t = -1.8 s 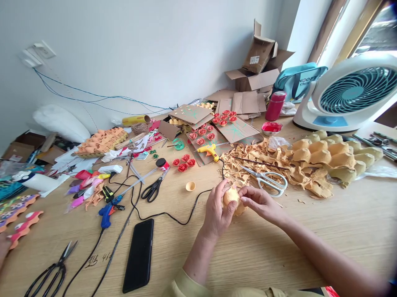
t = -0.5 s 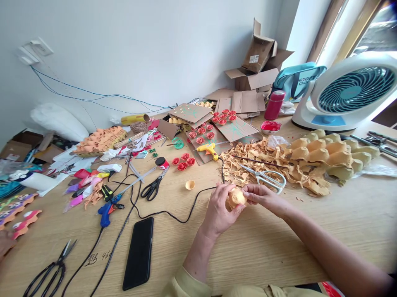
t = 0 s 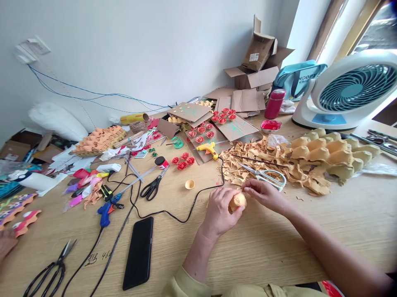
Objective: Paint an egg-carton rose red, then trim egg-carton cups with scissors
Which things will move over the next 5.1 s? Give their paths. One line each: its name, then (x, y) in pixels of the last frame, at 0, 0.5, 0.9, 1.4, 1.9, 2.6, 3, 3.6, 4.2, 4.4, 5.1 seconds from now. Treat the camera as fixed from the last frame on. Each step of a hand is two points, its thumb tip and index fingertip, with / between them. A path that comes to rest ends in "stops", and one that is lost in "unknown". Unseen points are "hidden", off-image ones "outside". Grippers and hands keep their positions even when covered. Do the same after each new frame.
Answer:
rough orange egg-carton cup: (239, 200) (238, 200) (236, 201) (236, 200) (235, 201) (239, 201) (239, 191) (233, 190) (233, 191) (234, 191) (250, 170)
orange egg-carton cup: hidden (209, 203) (208, 204) hidden hidden hidden (217, 202) hidden hidden hidden (214, 204)
left hand: (242, 207)/(241, 194) (246, 206)/(237, 195) (246, 205)/(232, 197) (241, 202)/(233, 198) (236, 203)/(233, 197) (245, 204)/(235, 190) (235, 198)/(222, 182) (232, 196)/(220, 181) (234, 198)/(226, 182) (233, 198)/(225, 182) (215, 190)/(208, 182)
right hand: (243, 189)/(243, 193) (242, 190)/(242, 193) (241, 192)/(241, 195) (237, 202)/(237, 198) (237, 206)/(236, 197) (243, 194)/(238, 191) (247, 189)/(241, 185) (243, 192)/(239, 187) (243, 194)/(238, 190) (242, 195)/(238, 191) (259, 174)/(255, 171)

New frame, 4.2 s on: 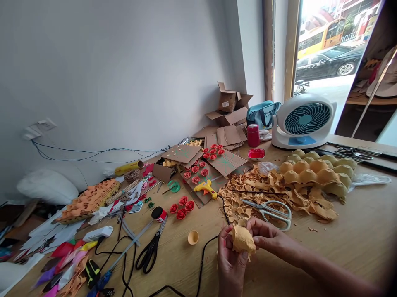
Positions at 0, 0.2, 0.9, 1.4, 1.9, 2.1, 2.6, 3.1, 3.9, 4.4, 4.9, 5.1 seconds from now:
rough orange egg-carton cup: (243, 238) (243, 239) (254, 209) (255, 202) (241, 213) (237, 213) (239, 208) stops
orange egg-carton cup: hidden hidden (227, 259) (227, 259) (227, 259) (227, 259) (227, 259) (227, 259) (228, 260) (228, 257) (231, 232) (233, 234)
white-handled scissors: (268, 212) (268, 212) (268, 212) (268, 212) (268, 212) (268, 212) (268, 212) (268, 212) (267, 213) (278, 213) (252, 225) (249, 228)
left hand: (246, 249)/(232, 227) (245, 250)/(231, 227) (223, 242)/(214, 230) (199, 236)/(198, 230) (172, 246)/(175, 241) (173, 245)/(177, 241) (206, 235)/(212, 234) (212, 235)/(217, 234) (237, 268)/(231, 242) (232, 268)/(230, 243) (230, 236)/(227, 222) (222, 233)/(227, 222)
right hand: (253, 241)/(248, 235) (253, 242)/(248, 236) (263, 212)/(258, 207) (263, 205)/(261, 201) (249, 214)/(249, 211) (246, 212)/(245, 209) (244, 206)/(240, 204) (250, 204)/(244, 200) (272, 214)/(274, 211) (283, 217)/(286, 214) (251, 222)/(252, 225) (249, 226)/(249, 231)

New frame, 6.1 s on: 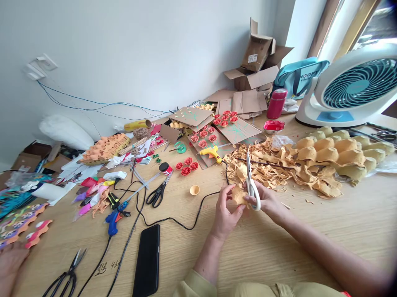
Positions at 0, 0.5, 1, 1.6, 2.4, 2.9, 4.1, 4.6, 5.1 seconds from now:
orange egg-carton cup: (239, 196) (238, 199) (237, 202) (239, 198) (237, 195) (236, 194) (217, 188) (225, 190) (226, 191)
white-handled scissors: (251, 185) (252, 186) (250, 189) (255, 184) (259, 183) (258, 185) (243, 206) (246, 206) (246, 207)
left hand: (243, 204)/(234, 186) (234, 199)/(236, 198) (233, 198)/(237, 194) (232, 198)/(231, 196) (239, 206)/(232, 189) (234, 199)/(228, 184) (222, 196)/(216, 192) (225, 199)/(224, 195) (226, 200)/(225, 195)
right hand: (244, 195)/(243, 190) (244, 202)/(246, 194) (243, 206)/(246, 197) (245, 197)/(245, 189) (246, 194)/(248, 188) (246, 195)/(250, 188) (240, 211)/(245, 211) (240, 209)/(243, 208) (241, 205)/(249, 210)

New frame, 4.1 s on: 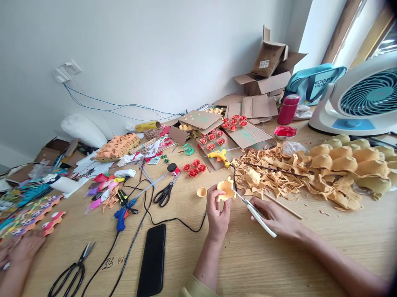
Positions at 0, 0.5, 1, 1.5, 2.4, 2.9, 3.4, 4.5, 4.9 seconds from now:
orange egg-carton cup: (226, 191) (234, 194) (235, 195) (232, 193) (238, 198) (232, 196) (229, 193) (233, 198) (232, 198)
left hand: (231, 199)/(225, 195) (233, 203)/(233, 198) (234, 204)/(234, 199) (233, 203)/(226, 192) (242, 207)/(232, 195) (231, 202)/(226, 191) (225, 197)/(222, 190) (231, 200)/(229, 192) (230, 201)/(228, 193)

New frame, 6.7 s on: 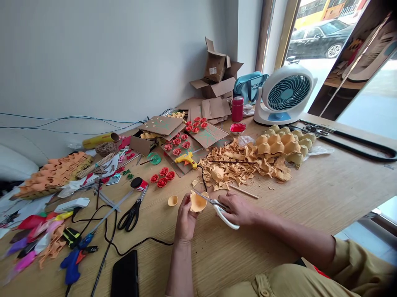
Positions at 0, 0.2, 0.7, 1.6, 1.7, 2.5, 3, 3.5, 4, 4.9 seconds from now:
left hand: (192, 200)/(193, 196) (193, 201)/(196, 194) (198, 203)/(197, 195) (197, 206)/(198, 201) (199, 207)/(199, 201) (193, 207)/(197, 204) (199, 209)/(198, 206) (196, 207)/(200, 204) (205, 206)/(198, 195) (207, 206)/(201, 193)

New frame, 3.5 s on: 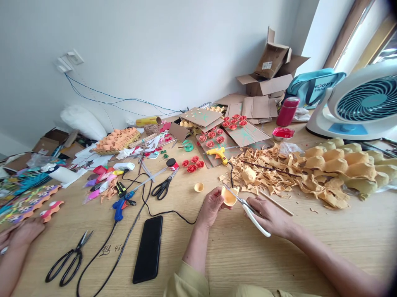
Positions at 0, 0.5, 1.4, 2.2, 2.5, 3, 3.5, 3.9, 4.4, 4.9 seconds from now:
orange egg-carton cup: (230, 196) (229, 191) (230, 191) (223, 188) (227, 192) (230, 195) (229, 195) (228, 195) (231, 198) (226, 191)
white-handled scissors: (249, 211) (248, 210) (250, 209) (251, 210) (251, 209) (251, 210) (252, 211) (250, 210) (250, 210) (249, 198)
left hand: (225, 197)/(227, 197) (234, 200)/(227, 188) (235, 200)/(230, 187) (221, 192)/(221, 185) (224, 194)/(225, 188) (229, 198)/(230, 192) (226, 197)/(228, 191) (226, 196)/(227, 192) (228, 198)/(231, 194) (229, 196)/(227, 184)
right hand: (245, 210)/(254, 216) (243, 207)/(252, 214) (244, 206)/(251, 214) (244, 210)/(247, 211) (245, 210)/(248, 211) (245, 211)/(251, 213) (247, 209)/(256, 215) (245, 209)/(254, 215) (246, 209)/(254, 214) (247, 200)/(255, 204)

